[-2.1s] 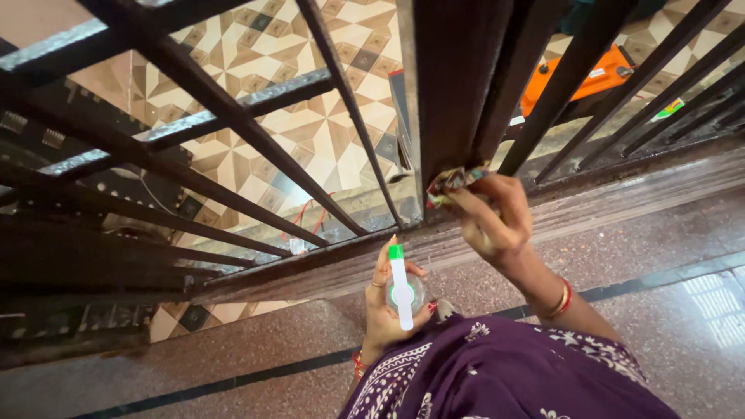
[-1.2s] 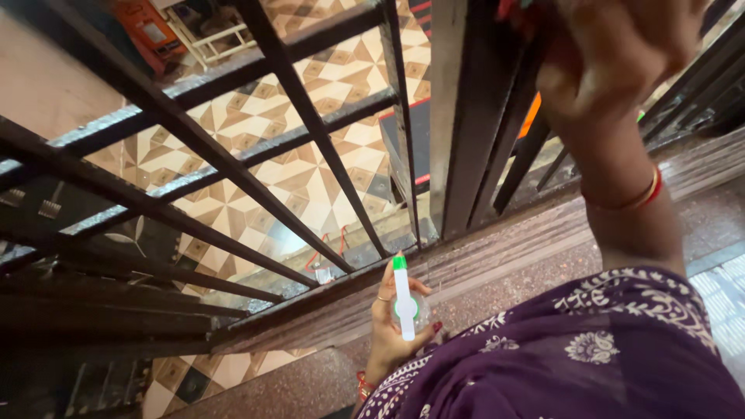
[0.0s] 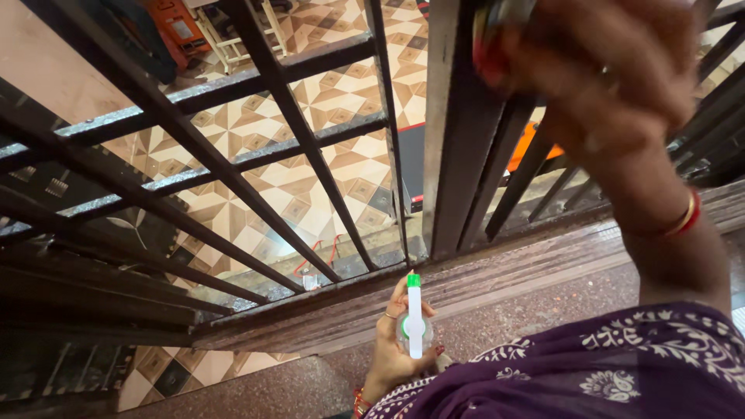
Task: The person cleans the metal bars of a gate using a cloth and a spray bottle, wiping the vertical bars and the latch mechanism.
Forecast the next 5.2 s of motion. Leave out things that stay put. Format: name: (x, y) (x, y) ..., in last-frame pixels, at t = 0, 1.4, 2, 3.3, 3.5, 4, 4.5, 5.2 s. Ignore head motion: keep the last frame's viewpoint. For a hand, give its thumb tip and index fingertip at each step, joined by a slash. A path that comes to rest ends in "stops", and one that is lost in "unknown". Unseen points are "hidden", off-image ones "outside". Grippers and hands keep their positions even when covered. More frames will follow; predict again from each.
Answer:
clear spray bottle with white and green nozzle: (414, 324) (409, 322) (406, 324) (400, 322) (401, 325) (395, 325) (393, 332) (388, 330)
multicolored cloth: (498, 41) (459, 217) (454, 233) (460, 240) (461, 229) (441, 255) (477, 111) (416, 83)
left hand: (442, 348)/(415, 295) (433, 344)/(411, 285) (427, 348)/(406, 290) (424, 347)/(397, 292) (424, 349)/(399, 291) (422, 348)/(395, 304) (418, 355)/(392, 299) (418, 353)/(390, 292)
right hand: (501, 67)/(517, 50) (466, 233)/(448, 223) (465, 245)/(456, 244) (459, 253)/(456, 252) (452, 240)/(451, 236) (450, 269)/(445, 260) (463, 130)/(475, 131) (414, 67)/(421, 46)

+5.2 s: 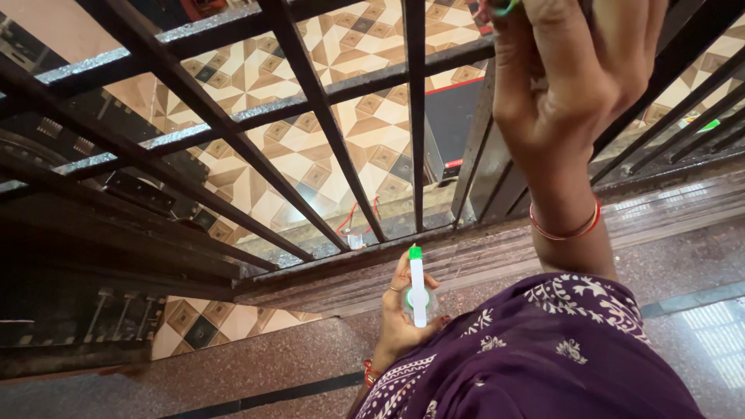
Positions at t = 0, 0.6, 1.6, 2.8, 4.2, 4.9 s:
clear spray bottle with white and green nozzle: (418, 294) (419, 294) (425, 291) (432, 292) (442, 289) (434, 286)
multicolored cloth: (497, 9) (514, 64) (460, 186) (467, 191) (457, 182) (435, 214)
left hand: (447, 318)/(420, 257) (444, 317)/(423, 273) (449, 316)/(432, 259) (470, 306)/(416, 253) (483, 304)/(420, 253) (476, 302)/(428, 256)
right hand: outside (491, 99)/(495, 72) (463, 209)/(449, 190) (469, 218)/(457, 205) (452, 198)/(457, 183) (451, 236)/(432, 218)

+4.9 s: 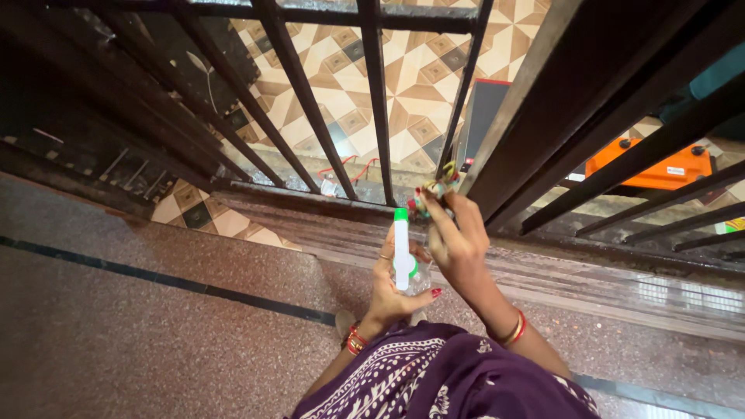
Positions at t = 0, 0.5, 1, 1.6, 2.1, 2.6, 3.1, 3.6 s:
clear spray bottle with white and green nozzle: (404, 260) (390, 257) stops
multicolored cloth: (434, 192) (434, 212) (485, 147) (433, 169) (428, 204) (451, 153) (432, 147) (415, 193)
left hand: (434, 291)/(412, 231) (416, 291)/(393, 219) (397, 294)/(394, 227) (397, 289)/(392, 214) (398, 288)/(399, 225) (398, 289)/(394, 217) (395, 293)/(397, 218) (395, 290)/(389, 248)
right hand: (440, 220)/(429, 194) (442, 228)/(434, 207) (469, 155)/(471, 149) (426, 183)/(421, 177) (424, 227)/(422, 212) (441, 177)/(445, 158) (425, 169)/(432, 156) (418, 215)/(418, 201)

